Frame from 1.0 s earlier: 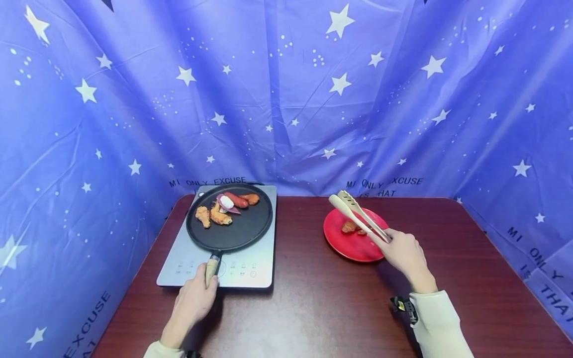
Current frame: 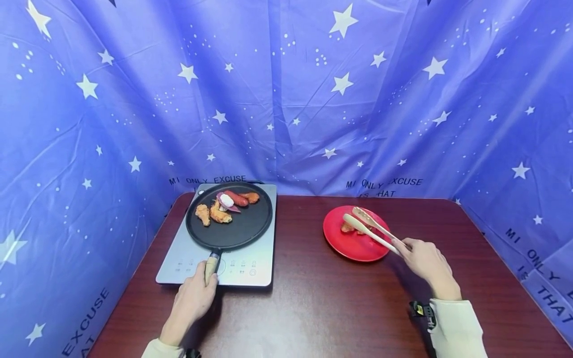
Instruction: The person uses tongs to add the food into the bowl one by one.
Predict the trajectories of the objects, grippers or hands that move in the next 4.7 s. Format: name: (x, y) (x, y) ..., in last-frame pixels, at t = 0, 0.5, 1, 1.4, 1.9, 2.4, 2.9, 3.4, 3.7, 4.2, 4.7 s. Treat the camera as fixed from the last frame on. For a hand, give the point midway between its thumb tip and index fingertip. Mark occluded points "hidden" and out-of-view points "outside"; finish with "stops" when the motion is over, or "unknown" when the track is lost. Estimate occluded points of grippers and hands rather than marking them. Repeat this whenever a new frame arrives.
cream kitchen tongs: (380, 235) (386, 239) (385, 241) (379, 235) (378, 239) (375, 238) (371, 237) (371, 238) (373, 235) (371, 229) (363, 225)
dark brown chicken drumstick: (347, 228) (347, 228) (347, 228) (347, 228) (347, 228) (350, 228) (348, 226) (349, 226) (351, 222) (351, 213) (341, 208)
right hand: (404, 246) (408, 251) (406, 252) (398, 247) (398, 248) (396, 250) (392, 251) (392, 253) (394, 251) (393, 246) (387, 242)

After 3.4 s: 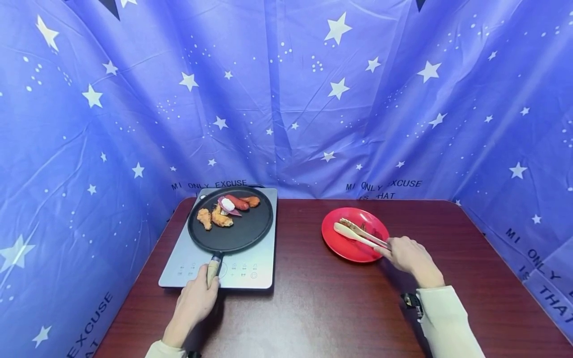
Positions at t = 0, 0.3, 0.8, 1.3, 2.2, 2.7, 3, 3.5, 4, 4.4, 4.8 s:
cream kitchen tongs: (371, 240) (372, 236) (370, 230) (362, 226) (344, 222) (327, 220) (317, 221) (305, 219) (296, 219) (288, 222) (280, 225)
dark brown chicken drumstick: (348, 228) (350, 223) (349, 214) (339, 209) hidden hidden hidden hidden hidden hidden (258, 216)
right hand: (392, 254) (394, 251) (392, 246) (386, 243) (368, 240) (352, 239) (343, 240) (332, 238) (322, 236) (314, 237) (306, 239)

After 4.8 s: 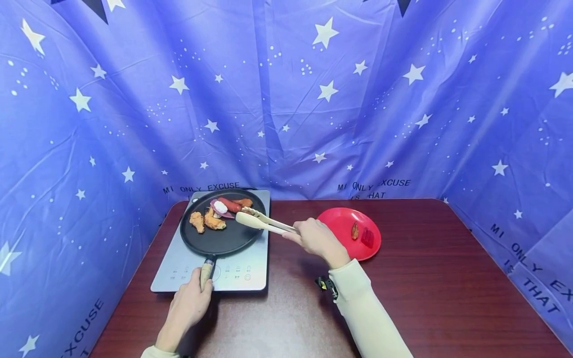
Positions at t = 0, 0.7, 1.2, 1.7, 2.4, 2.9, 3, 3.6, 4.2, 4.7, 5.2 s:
cream kitchen tongs: (273, 226) (266, 231) (260, 236) (252, 241) (238, 243) (237, 243) (238, 243) (237, 238) stops
dark brown chicken drumstick: (251, 218) (244, 223) (237, 229) (229, 234) (216, 237) (215, 235) stops
right hand: (298, 239) (289, 242) (283, 246) (276, 250) (264, 253) (260, 251) (260, 251) (258, 245) stops

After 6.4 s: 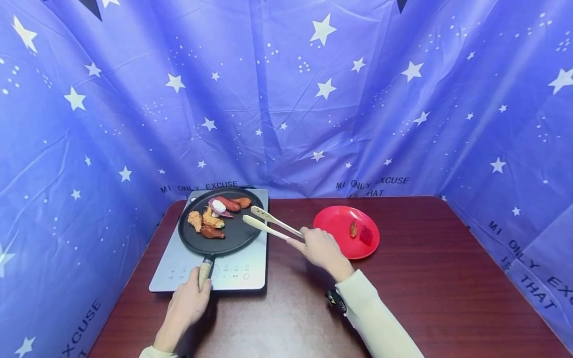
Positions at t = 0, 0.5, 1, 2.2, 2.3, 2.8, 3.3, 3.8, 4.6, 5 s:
cream kitchen tongs: (278, 229) (307, 224) (338, 226) (376, 239) (376, 238) (374, 239) (371, 240) (363, 236) (359, 228) (355, 225)
small brown chicken wing: (354, 230) (354, 230) (354, 230) (354, 230) (354, 230) (353, 226) (350, 226) (343, 223) (338, 212) hidden
right hand: (303, 244) (330, 243) (360, 244) (401, 257) (401, 256) (398, 255) (393, 255) (387, 252) (382, 244) (378, 242)

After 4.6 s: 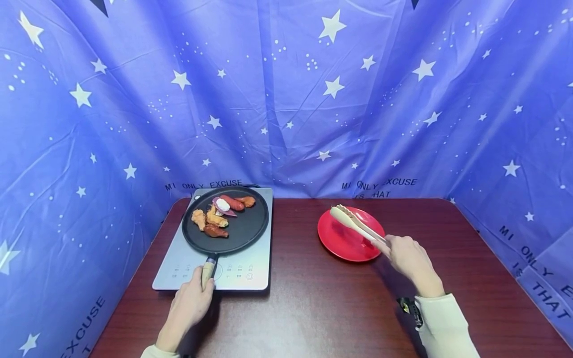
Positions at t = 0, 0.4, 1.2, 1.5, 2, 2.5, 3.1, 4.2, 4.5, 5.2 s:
cream kitchen tongs: (365, 231) (361, 228) (342, 222) (334, 222) (320, 222) (310, 222) (296, 223) (272, 234) (270, 235) (263, 231)
small brown chicken wing: (344, 214) hidden hidden hidden hidden hidden hidden (251, 225) (249, 226) (242, 222)
right hand: (389, 247) (385, 246) (367, 241) (361, 241) (347, 240) (336, 239) (322, 241) (296, 247) (293, 247) (285, 244)

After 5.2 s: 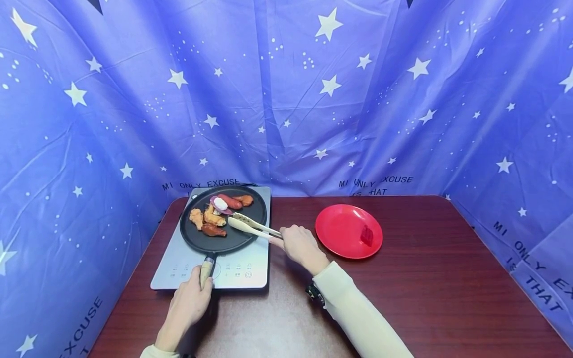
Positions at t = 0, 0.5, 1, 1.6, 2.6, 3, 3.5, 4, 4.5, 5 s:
cream kitchen tongs: (261, 230) (255, 227) (253, 225) (256, 222) (296, 226) (314, 227) (349, 230) (375, 238) (392, 250) (387, 246)
right hand: (283, 242) (277, 240) (275, 238) (277, 237) (319, 245) (339, 247) (378, 247) (406, 257) (420, 265) (415, 261)

